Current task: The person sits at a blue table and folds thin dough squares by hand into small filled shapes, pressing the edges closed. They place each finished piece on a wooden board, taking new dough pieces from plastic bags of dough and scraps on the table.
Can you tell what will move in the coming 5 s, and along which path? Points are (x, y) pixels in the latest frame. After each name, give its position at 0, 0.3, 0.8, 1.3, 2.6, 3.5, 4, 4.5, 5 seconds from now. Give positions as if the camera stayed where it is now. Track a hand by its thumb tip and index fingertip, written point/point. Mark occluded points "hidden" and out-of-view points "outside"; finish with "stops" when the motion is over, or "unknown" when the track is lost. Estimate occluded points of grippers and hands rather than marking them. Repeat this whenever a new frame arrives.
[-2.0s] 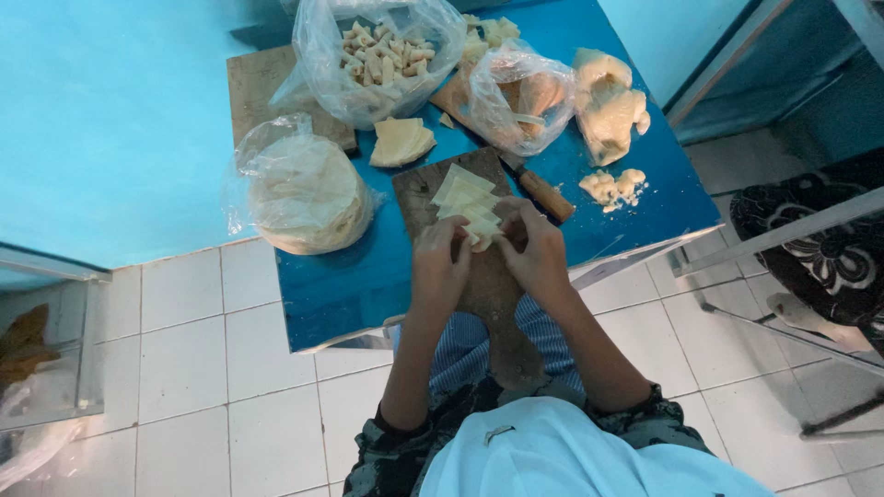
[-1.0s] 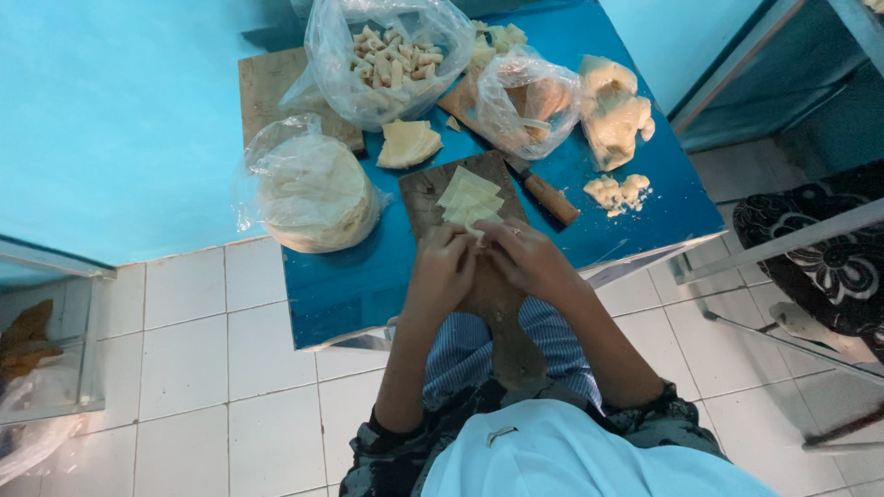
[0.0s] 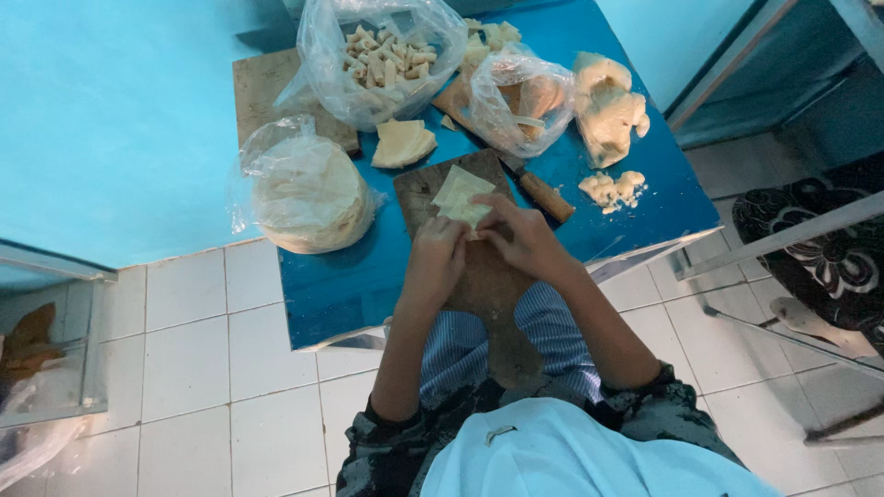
large clear plastic bag of rolled pastries: (381, 61) (381, 61) (381, 61) (381, 61) (381, 61) (375, 41) (346, 18) (375, 32) (393, 48)
thin wedge-shaped dough wrapper: (472, 235) (470, 234) (469, 230) (466, 225) (463, 214) hidden hidden hidden hidden
left hand: (463, 239)/(464, 233) (461, 234)/(463, 231) (461, 232)/(463, 227) (460, 226)/(458, 218) (462, 223)/(439, 191) (342, 36)/(247, 0) (251, 3)/(256, 9) (307, 15)/(293, 5) (321, 18)/(308, 2)
right hand: (483, 235)/(473, 195) (483, 235)/(463, 199) (484, 227)/(464, 185) (476, 228)/(459, 198) (475, 219)/(468, 173) outside unknown

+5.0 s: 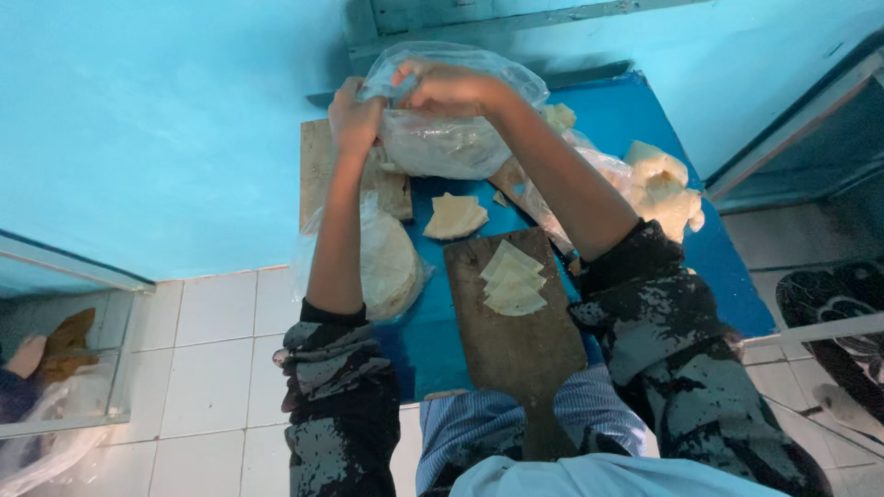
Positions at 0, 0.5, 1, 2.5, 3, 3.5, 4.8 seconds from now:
large clear plastic bag of rolled pastries: (449, 117) (451, 116) (453, 122) (446, 137) stops
small white plastic spoon: hidden hidden hidden hidden (603, 181) (537, 275) (519, 289)
left hand: (385, 89)/(375, 72) (394, 88)/(378, 75) (400, 98)/(377, 81) (557, 428)/(542, 413) (560, 436)/(537, 416) (486, 307)/(470, 287) (482, 319)/(491, 295)
right hand: (403, 116)/(383, 92) (429, 133)/(419, 112) (418, 131)/(402, 115) (566, 183)/(571, 162) (640, 172)/(657, 155) (582, 266)/(593, 246) (557, 293)/(573, 276)

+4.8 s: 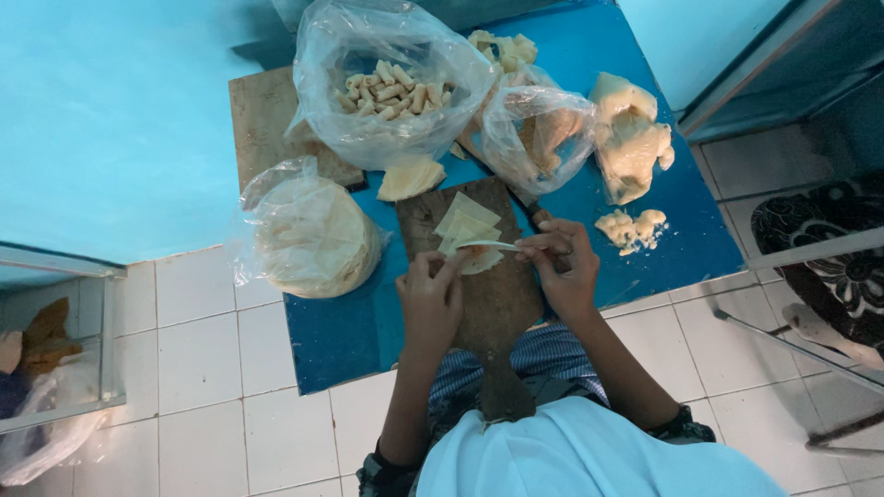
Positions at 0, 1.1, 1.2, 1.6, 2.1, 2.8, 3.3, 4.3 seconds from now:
small white plastic spoon: (489, 244) (490, 250) (487, 249) (579, 159) (541, 159) stops
left hand: (455, 278)/(462, 253) (450, 264)/(442, 246) (449, 265)/(442, 245) (459, 259)/(450, 241) (461, 263)/(459, 242) (473, 263)/(468, 257) (472, 267)/(471, 258) (469, 281)/(471, 263)
right hand: (529, 245)/(544, 226) (537, 253)/(546, 245) (538, 252)/(547, 243) (618, 177)/(647, 160) (498, 268)/(506, 233) (490, 260)/(504, 223) (485, 274)/(487, 238) (491, 258)/(474, 229)

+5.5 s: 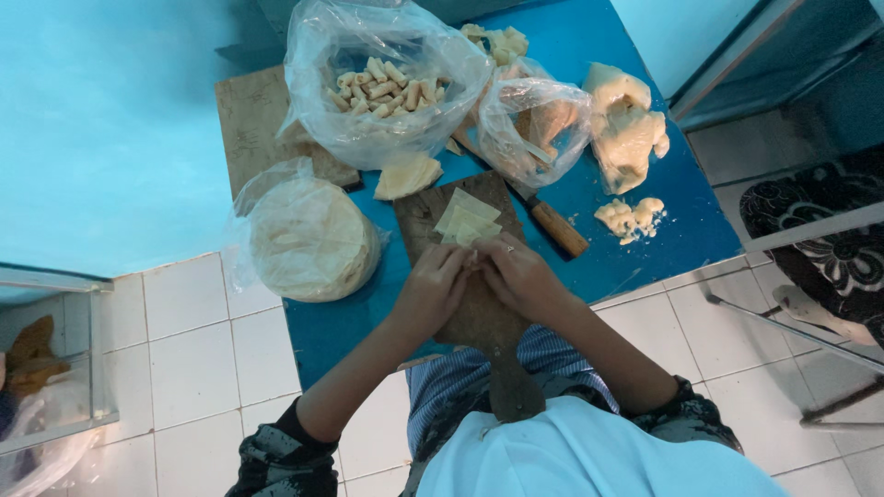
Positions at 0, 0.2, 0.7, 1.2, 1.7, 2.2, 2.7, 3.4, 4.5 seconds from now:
left hand: (466, 275)/(470, 256) (465, 274)/(469, 260) (466, 274)/(465, 250) (466, 275)/(467, 258) (465, 272)/(467, 253) (465, 277)/(468, 261) (462, 273)/(469, 258) (462, 263)/(468, 252) (467, 252)/(461, 247)
right hand: (481, 267)/(475, 247) (491, 273)/(482, 243) (486, 265)/(489, 241) (485, 266)/(484, 245) (480, 270)/(475, 251) (481, 265)/(479, 247) (486, 273)/(479, 250) (480, 256)/(476, 233) (478, 244)/(470, 205)

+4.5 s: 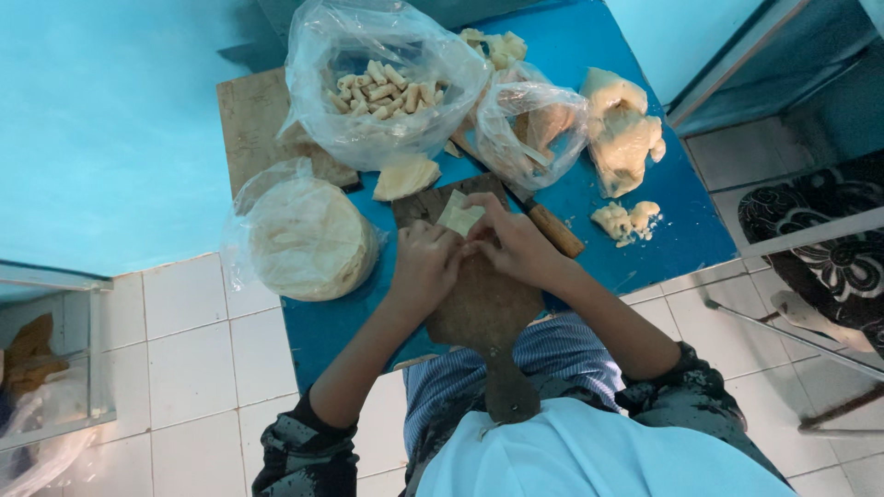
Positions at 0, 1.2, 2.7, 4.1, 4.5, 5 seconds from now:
small white plastic spoon: (535, 155) (535, 155) hidden (549, 178) (484, 229) (488, 234)
left hand: (465, 254)/(459, 249) (452, 238)/(451, 233) (464, 227)/(443, 196) (455, 242)/(442, 240) (443, 239)/(429, 225) (443, 241)/(431, 225)
right hand: (476, 246)/(468, 208) (472, 240)/(457, 216) (531, 123)/(540, 95) (600, 183)/(621, 163) (532, 231)/(538, 216) (535, 244)/(532, 245)

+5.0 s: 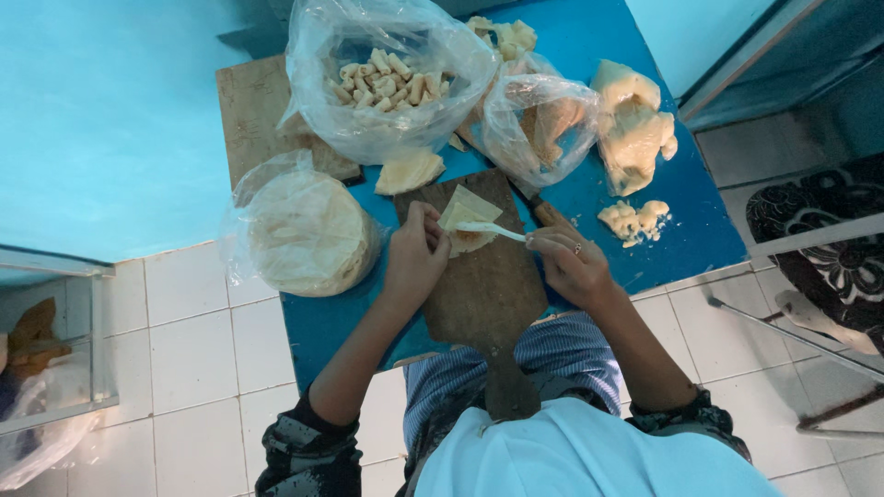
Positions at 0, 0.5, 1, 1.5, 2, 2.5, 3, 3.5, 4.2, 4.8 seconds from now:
small white plastic spoon: (492, 229) (570, 141) (564, 146) stops
thin wedge-shaped dough wrapper: (468, 240) (476, 235) (479, 235) (474, 226) (472, 226) (470, 218) (467, 220) (467, 218) (462, 218) (461, 201)
left hand: (446, 235)/(434, 218) (457, 228)/(450, 218) (467, 236)/(461, 222) (471, 238)/(466, 225) (469, 256)/(465, 235) (463, 228)/(461, 217) (466, 232)/(462, 225) (458, 221)/(459, 215) (452, 208)/(451, 199) (467, 211)/(433, 164)
right hand: (539, 240)/(536, 242) (596, 157)/(630, 125) (501, 230)/(501, 200) (482, 241)/(483, 204) (485, 236)/(472, 200) (485, 222)/(475, 190) (479, 226)/(466, 194) (484, 214)/(461, 187) (479, 215)/(455, 184) (474, 205)/(470, 160)

